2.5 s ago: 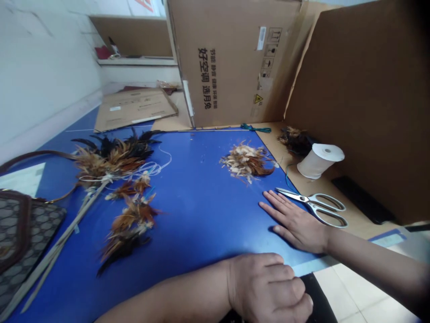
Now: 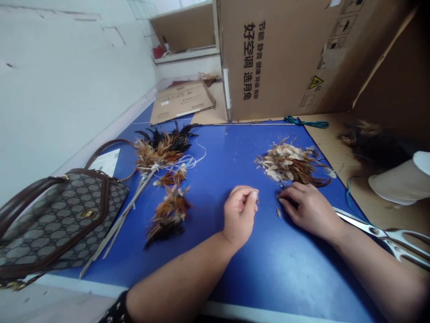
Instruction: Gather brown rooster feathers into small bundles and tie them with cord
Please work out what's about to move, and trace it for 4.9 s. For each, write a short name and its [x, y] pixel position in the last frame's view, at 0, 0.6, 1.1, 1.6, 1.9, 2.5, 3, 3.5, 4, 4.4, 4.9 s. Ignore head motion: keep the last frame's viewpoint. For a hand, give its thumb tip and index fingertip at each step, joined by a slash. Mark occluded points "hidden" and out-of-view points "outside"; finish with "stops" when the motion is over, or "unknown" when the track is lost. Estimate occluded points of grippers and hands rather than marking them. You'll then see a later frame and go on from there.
small brown feather bundle: [256, 198] [268, 206] [270, 207] [265, 204] [263, 204] [265, 204] [268, 203] [263, 195] [264, 203] stops
left hand: [254, 193]/[257, 196] [269, 199]/[268, 201] [270, 201]/[270, 200] [264, 196]/[266, 199] [264, 196]/[263, 200] [263, 195]/[266, 197] [266, 196]/[269, 196] [257, 192]/[261, 191] [257, 191]/[259, 193] [264, 196]/[267, 199] [262, 194]/[263, 197]
right hand: [281, 200]/[280, 199] [271, 199]/[269, 206] [272, 201]/[269, 208] [278, 190]/[274, 179] [282, 189]/[284, 194] [283, 190]/[282, 192] [273, 200]/[274, 203] [280, 193]/[281, 195] [284, 191]/[280, 182] [270, 204]/[268, 208] [275, 198]/[275, 204]

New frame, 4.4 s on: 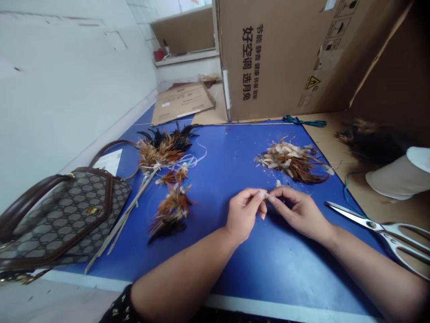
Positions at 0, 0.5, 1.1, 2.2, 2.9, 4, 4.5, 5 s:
left hand: [263, 192]/[267, 195] [262, 190]/[263, 193] [263, 192]/[265, 194] [264, 192]/[265, 195] [265, 193]/[270, 195] [262, 192]/[264, 193] [263, 191]/[265, 194] [273, 199]/[275, 200]
right hand: [270, 199]/[268, 203] [275, 193]/[275, 199] [276, 193]/[274, 195] [274, 194]/[275, 198] [268, 199]/[271, 205] [279, 192]/[281, 190] [278, 200]/[277, 201] [272, 212]/[273, 216]

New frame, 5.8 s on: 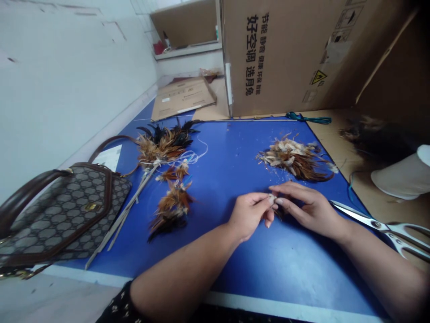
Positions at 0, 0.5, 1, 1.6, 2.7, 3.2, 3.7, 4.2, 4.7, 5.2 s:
loose pile of brown and cream feathers: [294, 158] [294, 158] [294, 158] [294, 158] [294, 158] [294, 158] [294, 158] [296, 159] [304, 164] [301, 164]
left hand: [276, 197]/[277, 206] [280, 203]/[280, 211] [274, 195]/[274, 203] [283, 204]/[279, 212] [272, 195]/[277, 194] [277, 199]/[280, 194] [275, 198]/[277, 201] [274, 196]/[276, 199] [275, 197]/[275, 199] [277, 200]/[277, 201]
right hand: [281, 201]/[271, 190] [281, 202]/[275, 204] [279, 203]/[267, 192] [283, 203]/[279, 207] [278, 202]/[280, 211] [278, 202]/[278, 210] [287, 190]/[281, 183] [301, 175]/[302, 175] [317, 168]/[319, 168] [298, 173]/[296, 174]

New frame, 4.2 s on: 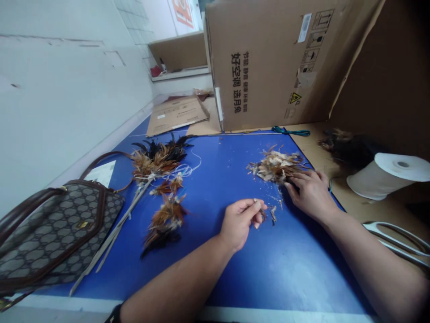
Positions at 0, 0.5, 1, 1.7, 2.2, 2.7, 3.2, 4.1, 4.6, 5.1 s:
tuft of cream and brown feathers: hidden hidden hidden [284, 185] [264, 195] [260, 197] stops
left hand: [261, 203]/[264, 206] [262, 204]/[263, 206] [264, 207]/[265, 207] [264, 206]/[265, 207] [262, 205]/[266, 203] [266, 207]/[269, 202] [267, 210]/[272, 204] [270, 219]/[278, 214] [268, 213]/[273, 211] [264, 209]/[269, 213]
right hand: [287, 183]/[287, 182] [298, 176]/[300, 176] [283, 181]/[281, 182] [291, 179]/[292, 179] [267, 195]/[267, 194] [263, 196]/[263, 200] [262, 196]/[263, 202] [259, 200]/[261, 205] [260, 199]/[262, 205] [263, 197]/[262, 202]

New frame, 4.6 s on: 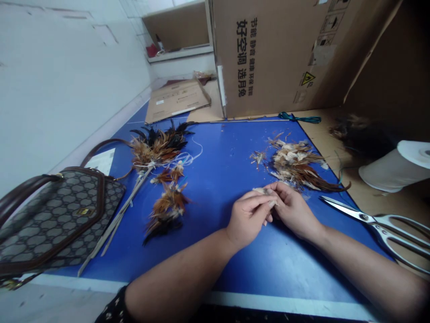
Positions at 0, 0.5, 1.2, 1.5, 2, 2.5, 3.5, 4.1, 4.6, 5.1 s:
small brown feather bundle: [273, 202] [269, 202] [264, 196] [265, 197] [264, 196] [262, 194] [259, 196] [261, 195] [257, 191] [264, 196]
tuft of cream and brown feathers: [265, 191] [266, 189] [274, 182] [271, 184] [269, 185] [270, 184] [271, 184] [270, 189] [275, 183] [280, 180]
left hand: [273, 204]/[279, 202] [269, 200]/[275, 204] [261, 190]/[265, 190] [265, 193]/[268, 191] [264, 193]/[269, 196] [261, 190]/[264, 193] [259, 190]/[261, 191] [261, 190]/[263, 193] [254, 186]/[255, 188] [260, 190]/[263, 193]
right hand: [265, 189]/[267, 196] [268, 187]/[267, 192] [280, 179]/[276, 180] [272, 188]/[267, 180] [267, 191]/[264, 182] [269, 189]/[267, 182] [271, 187]/[272, 182] [266, 193]/[264, 185] [274, 186]/[274, 180] [284, 192]/[274, 181]

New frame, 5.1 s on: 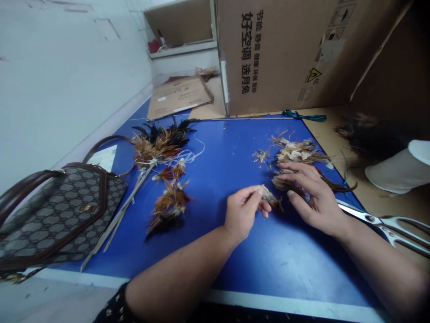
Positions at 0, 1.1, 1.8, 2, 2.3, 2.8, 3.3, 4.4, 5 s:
small brown feather bundle: [267, 196] [268, 196] [268, 199] [269, 198] [267, 196] [268, 197] [269, 197] [273, 206] [281, 217]
left hand: [263, 190]/[267, 193] [270, 193]/[272, 195] [273, 196]/[273, 203] [271, 195]/[272, 204] [269, 193]/[271, 191] [269, 195]/[273, 198] [271, 195]/[275, 202] [274, 198]/[273, 206] [280, 207]/[278, 212]
right hand: [289, 192]/[278, 180] [272, 196]/[272, 203] [274, 195]/[271, 196] [275, 195]/[273, 197] [275, 195]/[273, 196] [276, 195]/[276, 197] [275, 193]/[274, 188] [273, 197]/[265, 191] [276, 204]/[263, 199]

